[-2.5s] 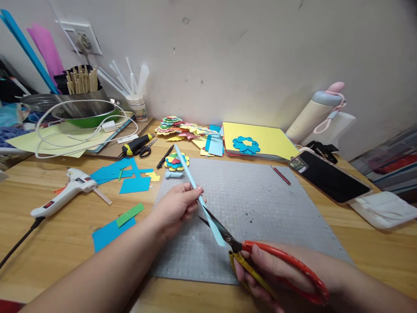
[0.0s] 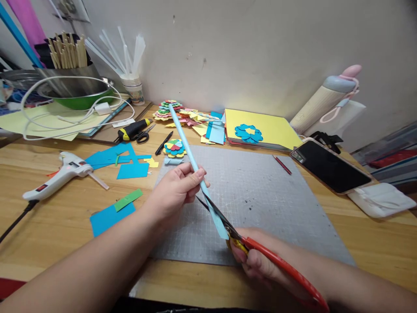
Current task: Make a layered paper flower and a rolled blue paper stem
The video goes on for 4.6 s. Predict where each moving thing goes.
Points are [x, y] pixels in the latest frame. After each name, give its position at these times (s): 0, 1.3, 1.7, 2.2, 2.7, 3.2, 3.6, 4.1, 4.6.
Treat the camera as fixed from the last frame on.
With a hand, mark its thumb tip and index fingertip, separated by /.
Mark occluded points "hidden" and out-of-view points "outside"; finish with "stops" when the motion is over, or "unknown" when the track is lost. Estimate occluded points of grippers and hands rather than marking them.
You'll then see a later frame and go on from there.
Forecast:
long light blue rolled paper stem: [197, 171] [159, 147] [169, 153] [171, 154] [170, 153] [171, 154] [171, 156] [182, 163] [179, 161]
scissors with red and yellow handles: [246, 248] [252, 238] [254, 237] [253, 237] [252, 237] [253, 239] stops
left hand: [211, 171]/[205, 175] [188, 158]/[186, 161] [192, 158]/[191, 163] [200, 162]/[195, 167] [199, 162]/[193, 166] [199, 162]/[193, 169] [200, 163]/[192, 169] [210, 168]/[198, 175] [208, 169]/[198, 175]
right hand: [245, 256]/[248, 265] [264, 240]/[233, 255] [262, 252]/[237, 252] unknown

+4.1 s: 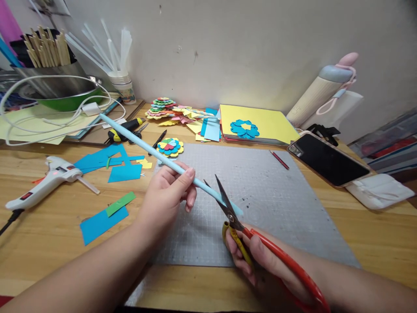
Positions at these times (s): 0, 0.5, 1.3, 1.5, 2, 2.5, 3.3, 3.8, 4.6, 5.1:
long light blue rolled paper stem: [171, 164] [168, 162] [138, 154] [129, 150] [176, 169] [160, 189] [158, 142] [152, 143] [176, 161] [187, 166]
scissors with red and yellow handles: [249, 240] [248, 243] [243, 221] [244, 211] [239, 207] [239, 207] [235, 207] [240, 210] [243, 247] [244, 252]
left hand: [202, 168]/[189, 176] [199, 169]/[190, 176] [167, 152]/[164, 159] [156, 145]/[155, 152] [208, 177]/[201, 181] [228, 203]/[229, 207] [194, 158]/[198, 181] [175, 151]/[177, 159] [190, 163]/[186, 168] [204, 180]/[195, 182]
right hand: [248, 237]/[238, 263] [239, 235]/[244, 260] [265, 232]/[233, 237] [240, 222]/[236, 210] [238, 211]/[238, 227] [241, 216]/[237, 227] [244, 221]/[233, 214] [252, 219]/[240, 208] [267, 260]/[236, 262] [255, 262]/[240, 276]

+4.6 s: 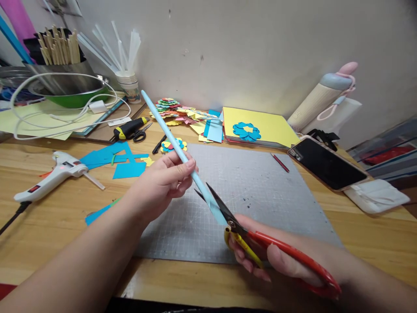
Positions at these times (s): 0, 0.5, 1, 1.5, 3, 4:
long light blue rolled paper stem: [184, 159] [193, 164] [200, 177] [200, 176] [185, 164] [200, 175]
scissors with red and yellow handles: [248, 241] [248, 246] [247, 254] [245, 255] [225, 240] [225, 240]
left hand: [197, 161]/[192, 166] [210, 178]/[201, 179] [216, 181]/[206, 186] [213, 184]/[204, 187] [225, 181]/[219, 189] [214, 175]/[215, 177]
right hand: [271, 251]/[239, 257] [259, 254]/[242, 271] [269, 277]/[249, 283] [236, 269]/[251, 278] [233, 211]/[233, 228] [241, 188]/[234, 183]

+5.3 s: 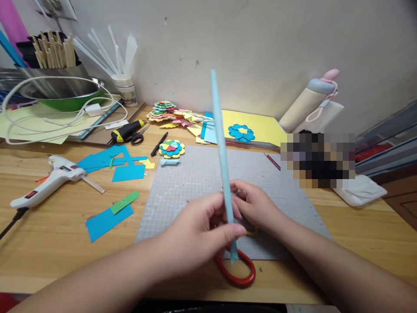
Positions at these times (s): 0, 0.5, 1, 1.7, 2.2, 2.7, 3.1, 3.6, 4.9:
long light blue rolled paper stem: [224, 168] [235, 181] [227, 176] [238, 178] [245, 197] [239, 225] [239, 228] [234, 229] [240, 229]
small light blue paper tip offcut: hidden [206, 178] [174, 170] stops
left hand: [246, 227]/[238, 221] [247, 239]/[240, 237] [234, 205]/[231, 211] [231, 209]/[220, 225] [237, 207]/[231, 228] [203, 163]/[204, 178] [197, 159]/[205, 174] [193, 158]/[203, 174] [194, 166]/[184, 190]
right hand: [227, 196]/[223, 190] [205, 181]/[209, 179] [228, 165]/[220, 173] [236, 171]/[231, 177] [238, 169]/[232, 182] [222, 207]/[219, 222] [217, 208]/[220, 220] [214, 211]/[219, 221] [221, 213]/[221, 224]

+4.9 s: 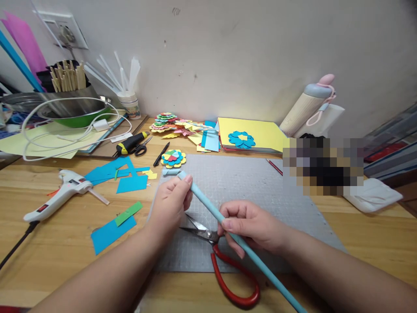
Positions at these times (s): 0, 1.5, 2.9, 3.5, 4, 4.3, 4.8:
long light blue rolled paper stem: [240, 241] [260, 180] [250, 171] stops
scissors with red and yellow handles: [223, 244] [232, 214] [227, 183] stops
blue paper flower with yellow center: [242, 139] [242, 139] [242, 138] [248, 139] [218, 199] [217, 204] [220, 212]
short light blue paper roll offcut: [170, 172] [170, 172] [159, 169] [159, 175] stops
left hand: [193, 177]/[184, 201] [242, 227]/[237, 208] [180, 196]/[180, 194] [185, 204]/[185, 200] [215, 197]/[214, 194] [215, 205]/[209, 210] [218, 208]/[216, 211]
right hand: [220, 224]/[221, 235] [256, 154]/[251, 164] [239, 153]/[239, 144] [251, 143]/[248, 126] [220, 198]/[214, 195] [218, 205]/[215, 205] [222, 196]/[216, 198]

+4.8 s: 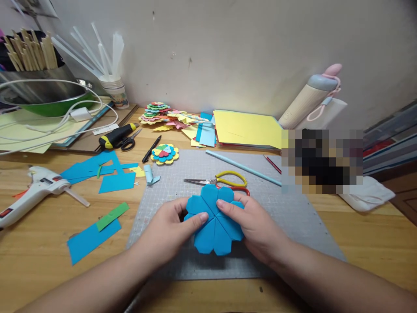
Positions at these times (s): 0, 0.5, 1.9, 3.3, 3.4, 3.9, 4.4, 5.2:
blue paper flower with yellow center: [214, 218] [213, 216] [208, 208] [209, 222] [210, 220] [213, 208] [214, 210] [213, 215]
left hand: [212, 214]/[210, 216] [208, 207]/[207, 206] [206, 201]/[207, 205] [207, 205]/[206, 208] [207, 206]/[206, 204] [204, 211]/[198, 193] [200, 215]/[204, 209] [203, 223]/[212, 218]
right hand: [216, 200]/[210, 201] [216, 201]/[209, 199] [209, 205]/[206, 210] [210, 221]/[203, 221] [212, 215]/[205, 217] [215, 202]/[209, 202] [215, 203]/[208, 204] [207, 219]/[209, 207]

